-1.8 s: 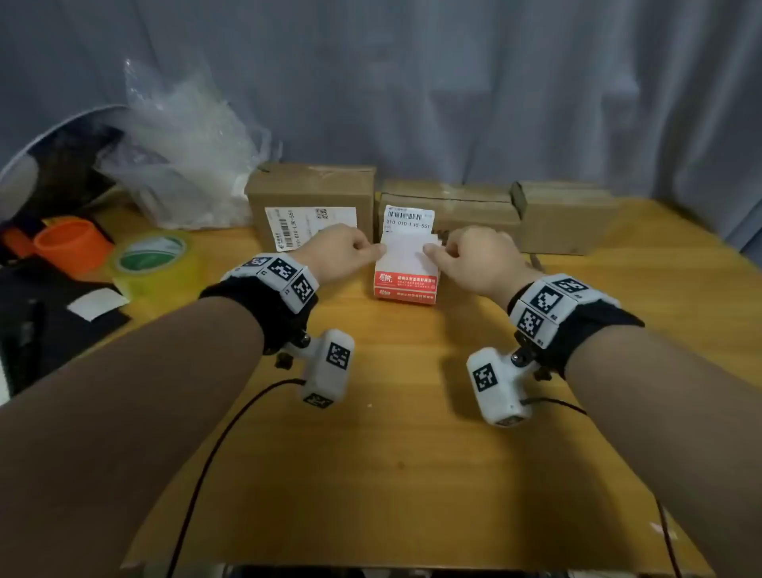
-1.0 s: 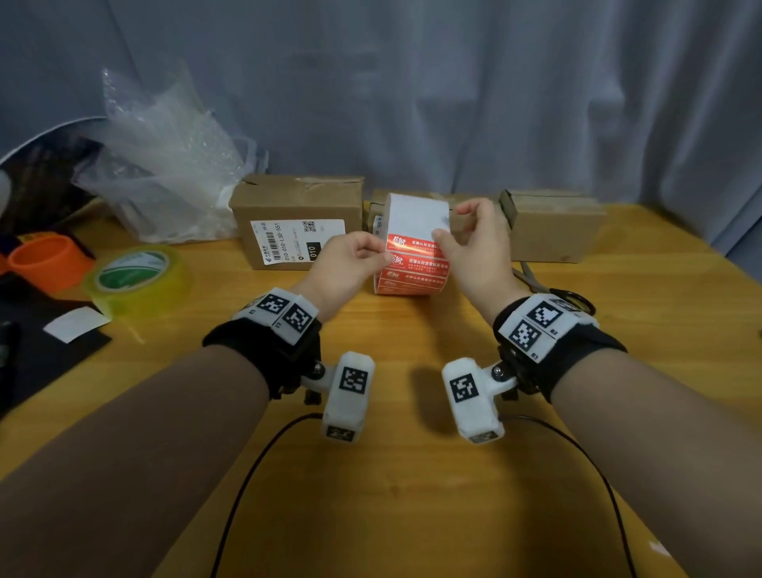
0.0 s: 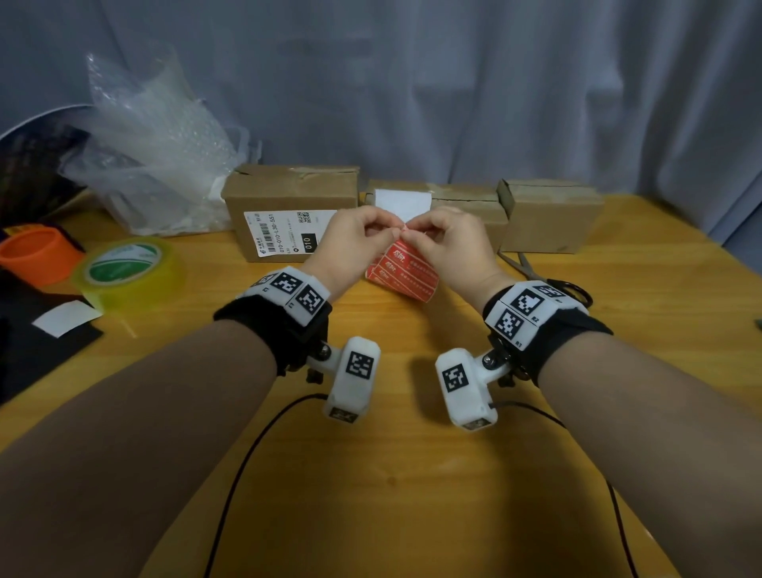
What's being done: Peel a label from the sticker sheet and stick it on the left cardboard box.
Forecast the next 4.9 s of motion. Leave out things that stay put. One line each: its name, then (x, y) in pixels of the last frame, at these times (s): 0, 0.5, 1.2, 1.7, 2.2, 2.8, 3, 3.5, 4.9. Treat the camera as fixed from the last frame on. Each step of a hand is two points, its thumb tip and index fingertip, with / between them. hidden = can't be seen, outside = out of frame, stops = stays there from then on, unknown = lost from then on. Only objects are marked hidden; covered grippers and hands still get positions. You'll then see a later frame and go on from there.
sticker sheet of red labels: (402, 253) (404, 257) (403, 248) (406, 255) (377, 276) stops
red label: (411, 250) (410, 255) (424, 228) (445, 204) (382, 208) (354, 158) (335, 145) (322, 133) (289, 168)
left hand: (399, 227)/(403, 225) (405, 240)/(403, 236) (387, 230)/(387, 237) (387, 216)/(386, 233) (384, 199)/(382, 209) (349, 171)/(349, 177) (328, 161)/(330, 167) (314, 148)/(317, 152) (276, 167)/(275, 167)
right hand: (403, 226)/(405, 224) (410, 232)/(408, 233) (438, 213)/(435, 222) (460, 183)/(453, 188) (393, 198)/(391, 200) (358, 138)/(360, 143) (347, 124)/(358, 118) (324, 123)/(327, 129) (283, 160)/(293, 166)

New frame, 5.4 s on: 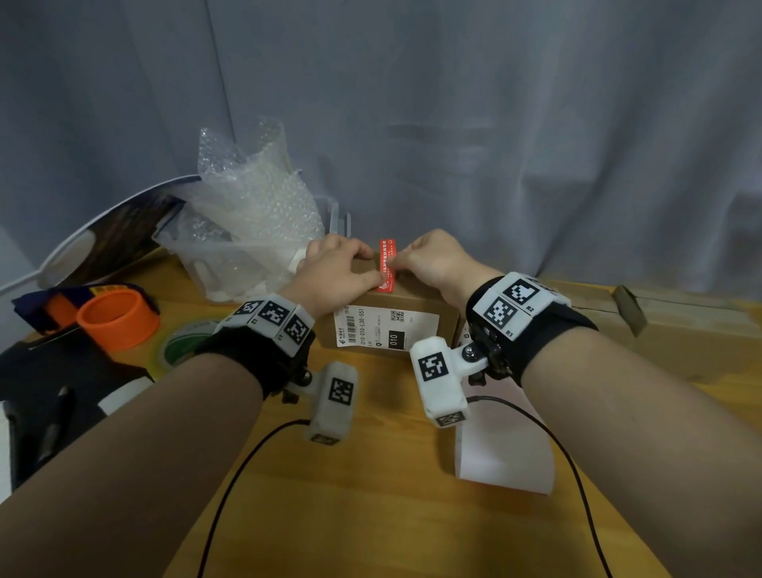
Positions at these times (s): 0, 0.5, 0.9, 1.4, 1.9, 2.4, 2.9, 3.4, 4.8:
left hand: (384, 271)/(373, 250) (388, 274)/(372, 242) (385, 272)/(375, 243) (385, 272)/(375, 244) (382, 270)/(373, 241) (366, 262)/(370, 240) (367, 264)/(371, 242) (367, 265)/(374, 243) (372, 280)/(391, 286)
right hand: (373, 262)/(388, 274) (383, 267)/(394, 262) (375, 272)/(395, 277) (379, 265)/(394, 265) (384, 243)/(406, 242) (396, 295)/(379, 280) (382, 316)/(382, 251) (389, 312)/(374, 294) (412, 317)/(425, 257)

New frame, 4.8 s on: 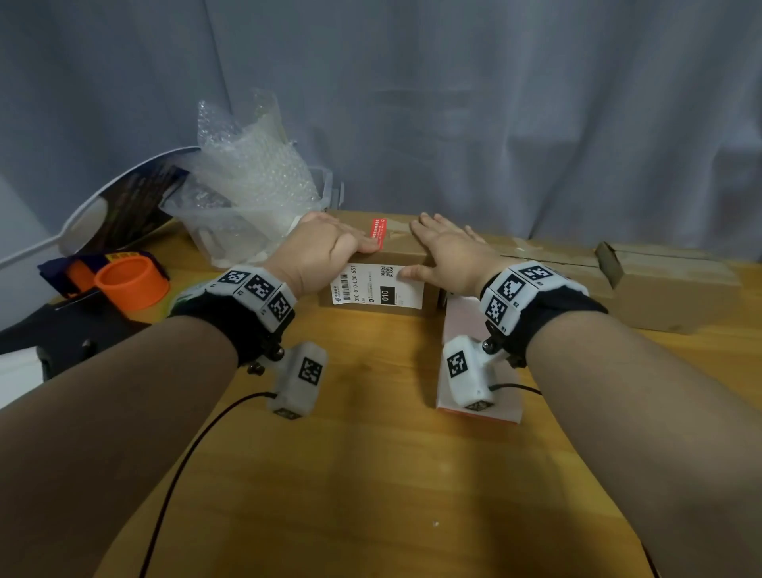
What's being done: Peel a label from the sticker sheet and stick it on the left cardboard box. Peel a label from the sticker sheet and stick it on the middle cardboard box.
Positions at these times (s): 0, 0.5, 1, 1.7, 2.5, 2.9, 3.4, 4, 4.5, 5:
sticker sheet of red labels: (476, 358) (476, 358) (476, 358) (499, 384) (511, 350) (487, 360) (494, 337) (501, 342) stops
red label: hidden hidden hidden hidden (503, 336) (476, 337) (486, 300) (502, 293) (499, 306) (499, 311)
left hand: (357, 232)/(378, 243) (379, 219)/(383, 218) (414, 257)/(403, 244) (421, 268)/(425, 241) (489, 313)/(473, 289) (468, 295)/(454, 275) (473, 290)/(459, 259) (472, 288)/(465, 264) (485, 287)/(473, 265) (488, 284)/(474, 267)
right hand: (398, 271)/(412, 217) (402, 272)/(411, 217) (418, 279)/(424, 208) (514, 313)/(519, 317) (536, 297)/(555, 277) (495, 332)/(500, 304) (507, 289)/(519, 270) (486, 297)/(494, 280) (490, 290)/(496, 285) (491, 281)/(493, 288)

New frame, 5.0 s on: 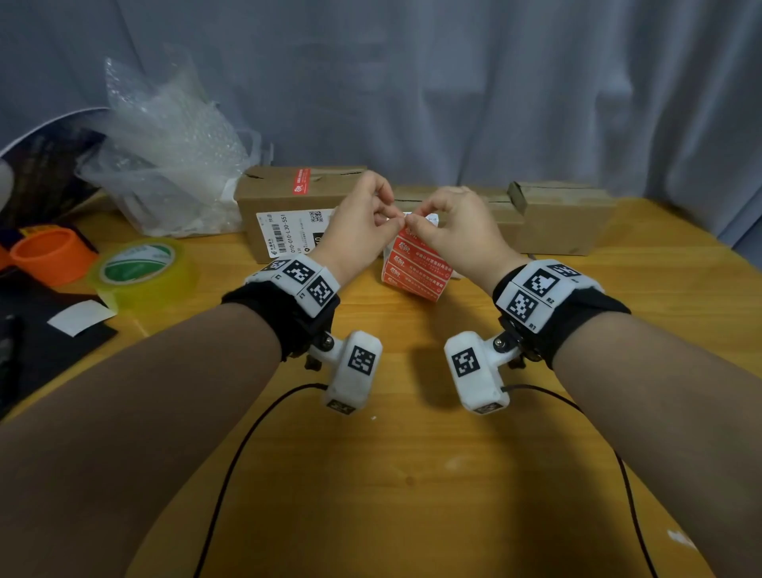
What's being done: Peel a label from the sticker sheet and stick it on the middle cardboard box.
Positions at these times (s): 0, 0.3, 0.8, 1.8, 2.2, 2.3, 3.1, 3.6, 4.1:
red label: (417, 237) (416, 220) (450, 223) (438, 179) (458, 176) (459, 168) (448, 185) (447, 191) (446, 194)
left hand: (406, 214)/(391, 199) (404, 218)/(390, 202) (376, 238)/(368, 229) (434, 194)/(434, 201) (455, 186)/(447, 197) (453, 180)/(450, 191) (438, 214)/(434, 196) (437, 208)/(434, 197) (444, 207)/(434, 197)
right hand: (405, 209)/(410, 217) (413, 204)/(420, 215) (469, 207)/(468, 218) (446, 201)/(442, 193) (455, 172)/(456, 182) (454, 168)/(454, 178) (445, 185)/(451, 193) (442, 192)/(450, 198) (442, 207)/(448, 208)

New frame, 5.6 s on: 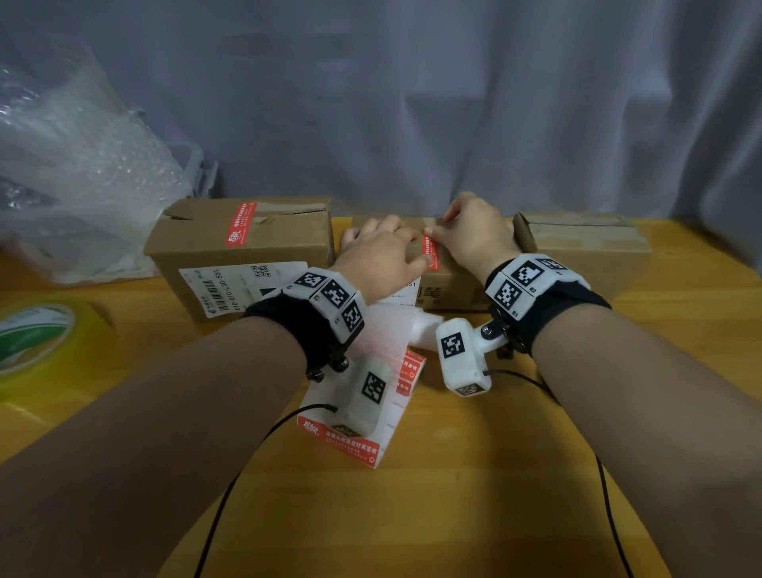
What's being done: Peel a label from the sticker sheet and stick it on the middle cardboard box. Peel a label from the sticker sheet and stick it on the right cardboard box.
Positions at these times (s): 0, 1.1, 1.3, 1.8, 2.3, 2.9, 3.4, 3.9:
sticker sheet of red labels: (369, 372) (369, 372) (369, 372) (369, 372) (369, 372) (369, 372) (369, 372) (362, 406)
left hand: (431, 251)/(419, 233) (411, 250)/(415, 235) (410, 250)/(412, 235) (411, 249)/(412, 235) (409, 250)/(411, 237) (412, 250)/(409, 235) (392, 227)/(399, 210) (346, 360)/(319, 361)
right hand: (427, 222)/(444, 219) (420, 296)/(419, 233) (415, 301)/(421, 222) (432, 287)/(420, 257) (421, 298)/(421, 227) (444, 282)/(430, 264) (473, 250)/(461, 249) (424, 355)/(460, 392)

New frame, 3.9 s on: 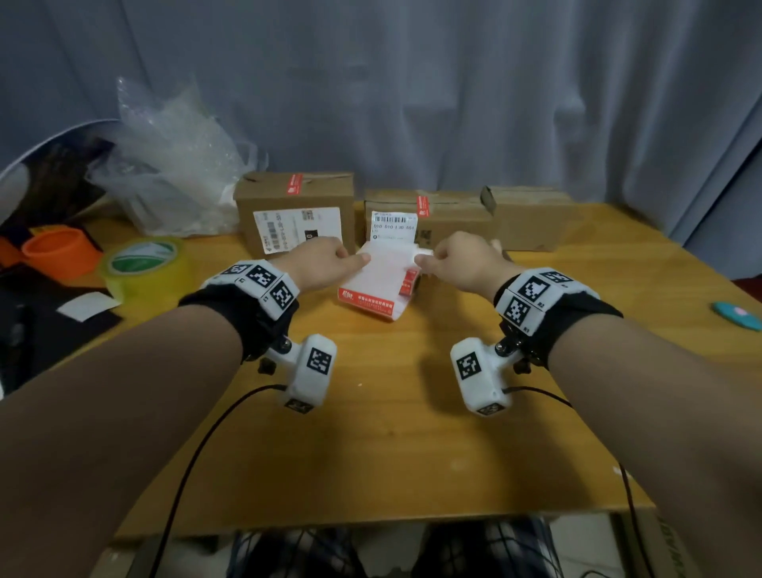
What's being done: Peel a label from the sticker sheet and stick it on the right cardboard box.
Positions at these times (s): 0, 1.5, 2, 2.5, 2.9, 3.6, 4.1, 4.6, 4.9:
sticker sheet of red labels: (381, 279) (397, 238) (393, 253) (395, 253) (393, 255) (388, 240) (382, 261) stops
red label: hidden (398, 212) (391, 220) (395, 231) (396, 237) (421, 204) (442, 188) (427, 189) (425, 174)
left hand: (370, 251)/(350, 265) (376, 206)/(379, 210) (386, 217)/(389, 220) (387, 219)/(390, 218) (385, 211)/(386, 213) (370, 208)/(364, 232) (366, 206)/(365, 214) (415, 184)/(417, 203) (422, 176)/(424, 184)
right hand: (420, 253)/(444, 279) (418, 205)/(419, 210) (391, 215)/(390, 210) (392, 214)/(392, 212) (391, 208)/(392, 213) (439, 194)/(439, 204) (457, 170)/(457, 175) (425, 183)/(427, 186) (436, 196)/(440, 191)

